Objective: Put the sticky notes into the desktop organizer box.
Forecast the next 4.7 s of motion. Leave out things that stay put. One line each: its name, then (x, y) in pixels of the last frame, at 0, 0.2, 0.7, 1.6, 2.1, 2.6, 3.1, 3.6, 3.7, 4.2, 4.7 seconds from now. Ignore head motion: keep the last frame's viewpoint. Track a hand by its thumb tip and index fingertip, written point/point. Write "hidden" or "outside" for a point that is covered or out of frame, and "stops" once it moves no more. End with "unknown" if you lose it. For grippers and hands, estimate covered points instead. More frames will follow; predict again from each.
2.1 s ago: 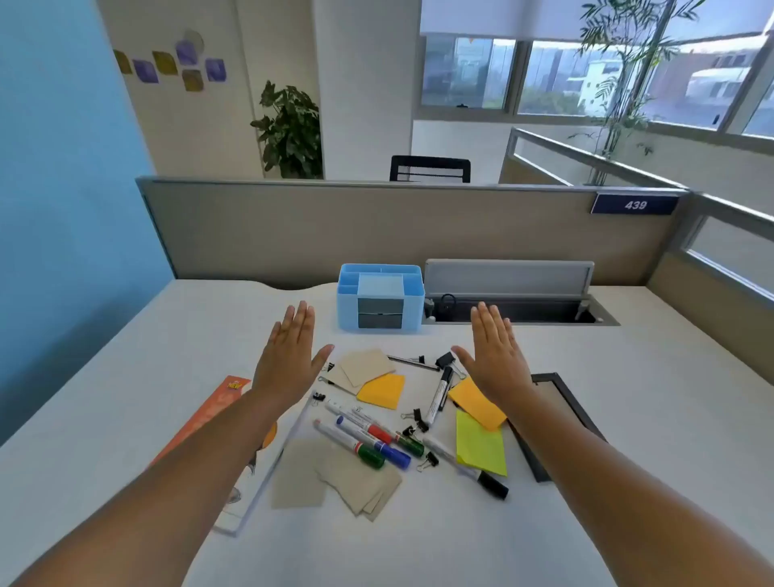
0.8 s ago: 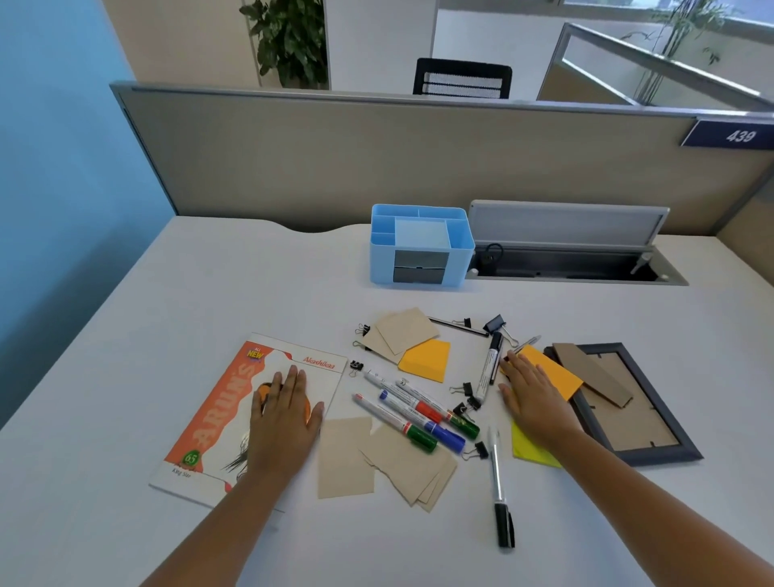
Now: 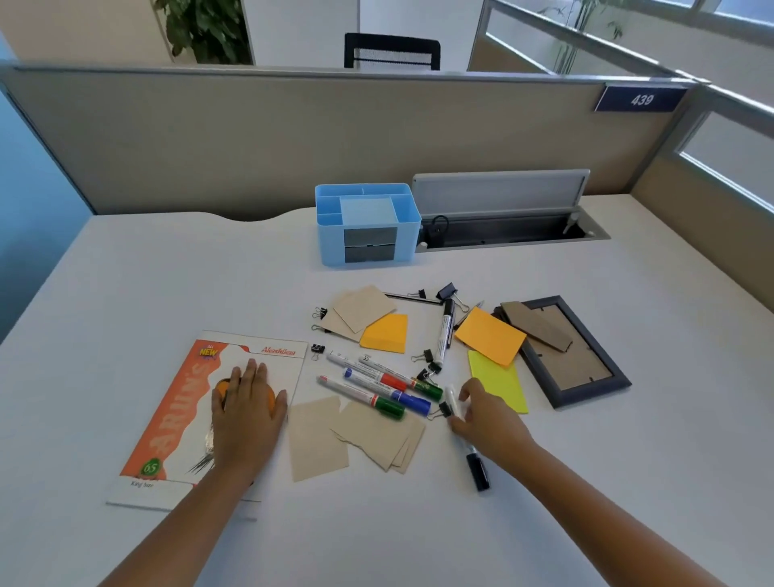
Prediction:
beige sticky note: (364, 307) (364, 307) (364, 307) (361, 303) (352, 188) hidden hidden hidden hidden hidden hidden
beige sticky note: (337, 323) (337, 323) (337, 323) (351, 319) (329, 273) (318, 270) (331, 206) (344, 178) (339, 191) hidden hidden
white marker with black cap: (467, 441) (468, 411) (444, 365) (434, 365) stops
left hand: (280, 395)/(260, 374) (286, 390)/(275, 366) (370, 406)/(369, 388) (330, 307)/(324, 296) (297, 278)/(301, 272) (288, 275)/(291, 269) (302, 271)/(290, 259) (299, 295)/(296, 283) (303, 297)/(305, 286) (336, 306)/(338, 296) (362, 378)/(350, 373)
right hand: (446, 415)/(460, 397) (445, 387)/(456, 377) (432, 358)/(439, 340) (370, 293)/(376, 270) (375, 178)/(370, 179) (343, 166)/(346, 155) (347, 192)/(352, 200) (355, 171)/(348, 162) (349, 175)/(347, 164) (416, 251)/(410, 241) (474, 360)/(466, 343)

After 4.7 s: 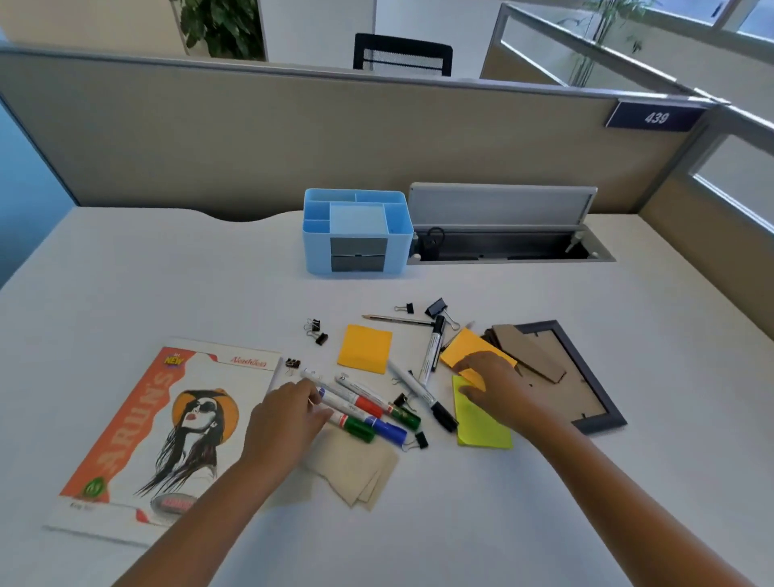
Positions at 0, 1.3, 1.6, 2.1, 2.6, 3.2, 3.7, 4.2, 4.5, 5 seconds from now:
beige sticky note: (345, 467) (328, 402) (317, 388) (311, 363) (296, 346) (283, 319) (292, 283) (326, 198) (338, 169) (328, 183)
beige sticky note: hidden (350, 459) (352, 452) (381, 426) (385, 282) (334, 182) hidden hidden hidden hidden
left hand: (333, 401)/(321, 394) (297, 392)/(295, 389) (284, 376)/(283, 385) (279, 347)/(279, 356) (263, 328)/(267, 332) (257, 308)/(256, 305) (266, 270)/(262, 263) (282, 273)/(277, 258) (295, 328)/(293, 319) (290, 372)/(291, 352)
right hand: (458, 386)/(451, 367) (352, 479)/(370, 444) (355, 473)/(382, 424) (408, 402)/(413, 406) (410, 273)/(406, 285) (356, 169)/(356, 178) (317, 215)/(303, 208) (333, 172)/(331, 174) (355, 159)/(356, 159) (344, 167)/(347, 168)

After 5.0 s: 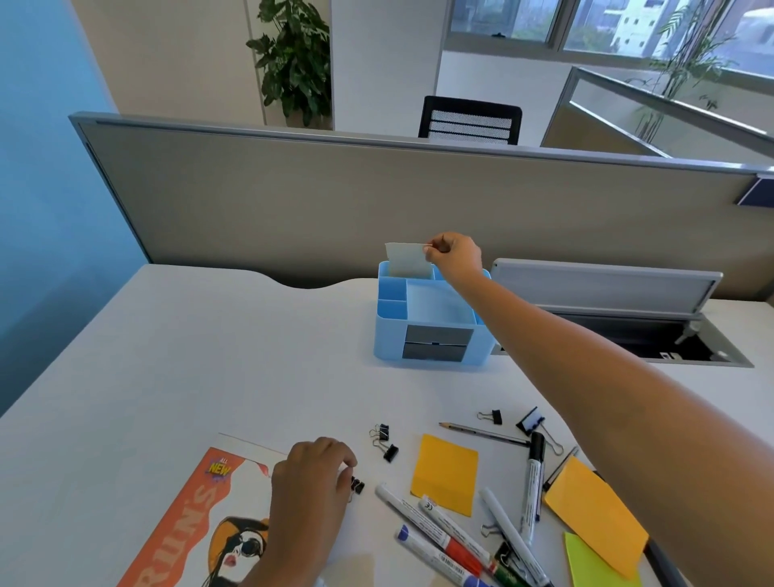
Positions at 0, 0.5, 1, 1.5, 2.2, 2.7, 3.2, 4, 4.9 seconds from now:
beige sticky note: (408, 260) (406, 276) hidden hidden hidden hidden hidden hidden hidden
beige sticky note: (352, 573) (352, 573) (352, 573) (352, 573) (442, 410) (434, 251) (413, 261) hidden hidden
beige sticky note: outside outside outside outside outside outside outside outside (414, 346)
left hand: (352, 502)/(358, 481) (373, 504)/(363, 465) (351, 506)/(340, 491) (324, 501)/(332, 486) outside/(422, 567) outside (513, 578)/outside (427, 569)/(416, 577) (357, 501)/(333, 476)
right hand: (429, 245)/(429, 246) (425, 279)/(429, 262) (423, 452)/(416, 437) (358, 579)/(365, 548) (457, 392)/(459, 383) (454, 237)/(459, 229) (431, 249)/(434, 244) (449, 327)/(449, 313) (456, 343)/(452, 334)

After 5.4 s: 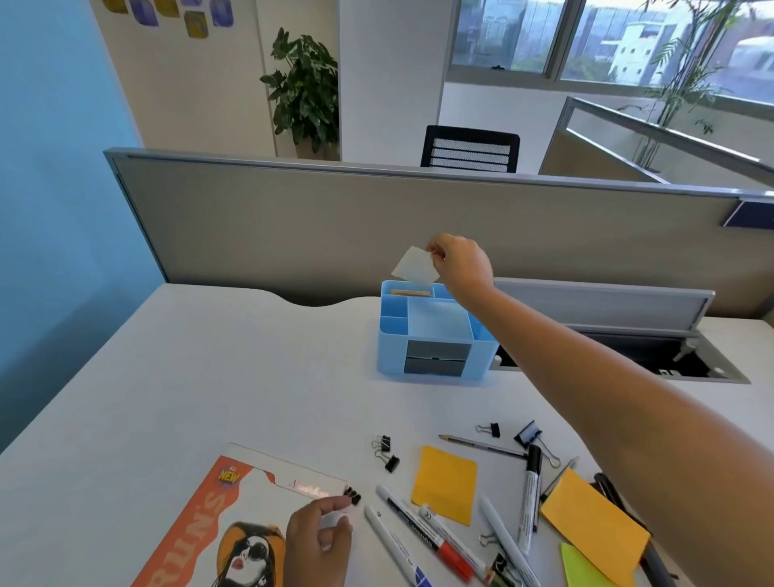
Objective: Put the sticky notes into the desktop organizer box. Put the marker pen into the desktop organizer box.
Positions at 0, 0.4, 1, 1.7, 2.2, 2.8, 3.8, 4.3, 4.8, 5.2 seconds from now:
white marker with black cap: (510, 548) (510, 548) (510, 548) (508, 540) (515, 502) (431, 298) (388, 305) stops
green-capped marker with red lettering: outside outside outside outside outside (336, 512) (376, 428) (426, 272) (404, 292) (404, 292)
left hand: (346, 518)/(361, 504) (345, 515)/(353, 505) (378, 561)/(391, 550) outside outside (344, 534)/(350, 517) (356, 551)/(336, 504) (351, 572)/(348, 537) stops
right hand: (441, 245)/(431, 245) (427, 271)/(423, 256) (502, 429)/(495, 403) outside/(537, 556) (536, 518)/(543, 519) (446, 295)/(448, 290) (372, 417)/(376, 398) (431, 254)/(442, 251) (412, 367)/(414, 352) (444, 568)/(449, 523)

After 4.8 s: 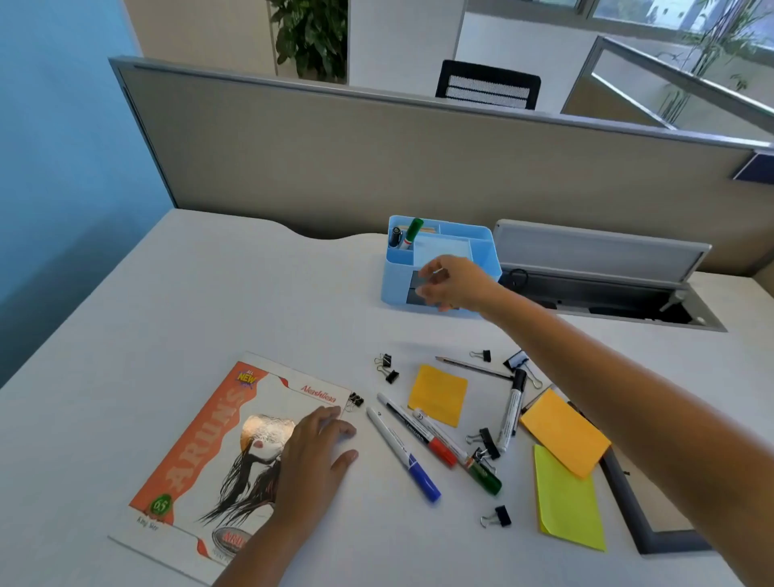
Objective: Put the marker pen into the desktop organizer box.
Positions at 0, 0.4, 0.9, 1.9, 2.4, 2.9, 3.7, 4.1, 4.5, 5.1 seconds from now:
green-capped marker with black lettering: (458, 451) (458, 452) (463, 440) (420, 233) (413, 235) stops
blue-capped marker: (404, 455) (404, 455) (404, 455) (404, 455) (404, 455) (391, 462) (402, 242) (403, 235) (400, 252) (400, 252)
left hand: (353, 455)/(353, 434) (352, 453)/(352, 433) (350, 454)/(351, 435) (356, 461)/(354, 441) (351, 462)/(353, 442) (415, 556)/(431, 510) (401, 220)/(390, 215) (404, 225)/(395, 219) (388, 300)/(386, 280) (403, 472)/(414, 457)
right hand: (416, 290)/(420, 278) (433, 456)/(440, 425) (434, 433)/(443, 405) (422, 224)/(426, 227) (435, 311)/(441, 294) (438, 426)/(445, 413) (444, 427)/(442, 416) (443, 426)/(442, 415) (456, 414)/(457, 401) (463, 410)/(465, 402)

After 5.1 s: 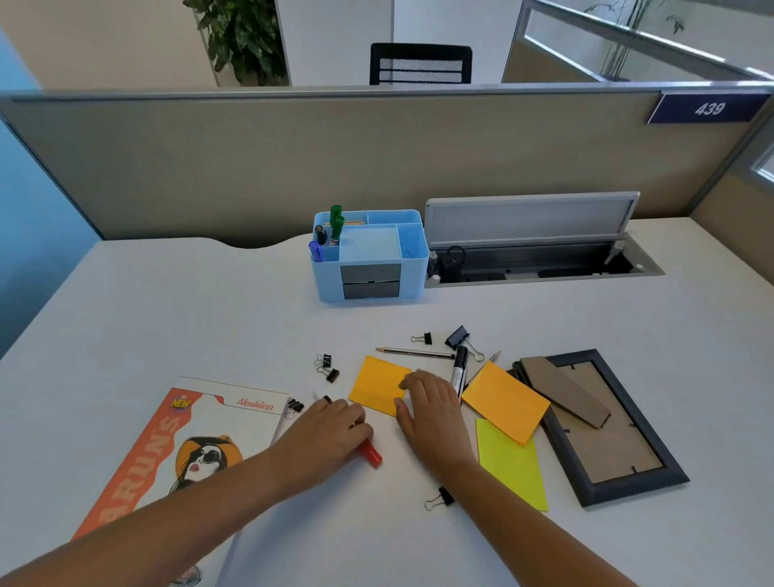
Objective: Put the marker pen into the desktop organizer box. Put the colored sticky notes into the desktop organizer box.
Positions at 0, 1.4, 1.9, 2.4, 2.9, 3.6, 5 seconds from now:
red-capped marker: (350, 431) (333, 252) stops
black-capped marker with printed label: (458, 370) (458, 370) (423, 369) (348, 233) (316, 226) (324, 245) (324, 245)
left hand: (349, 467)/(357, 451) (392, 346)/(392, 350) (421, 366)/(412, 371) (346, 213)/(339, 211) (312, 212)/(300, 212) (324, 298)/(322, 280) (343, 418)/(345, 402)
right hand: (400, 397)/(403, 388) (430, 415)/(420, 381) (427, 393)/(421, 377) (422, 384)/(426, 371) (421, 384)/(423, 371) (423, 392)/(419, 378) (411, 395)/(412, 385)

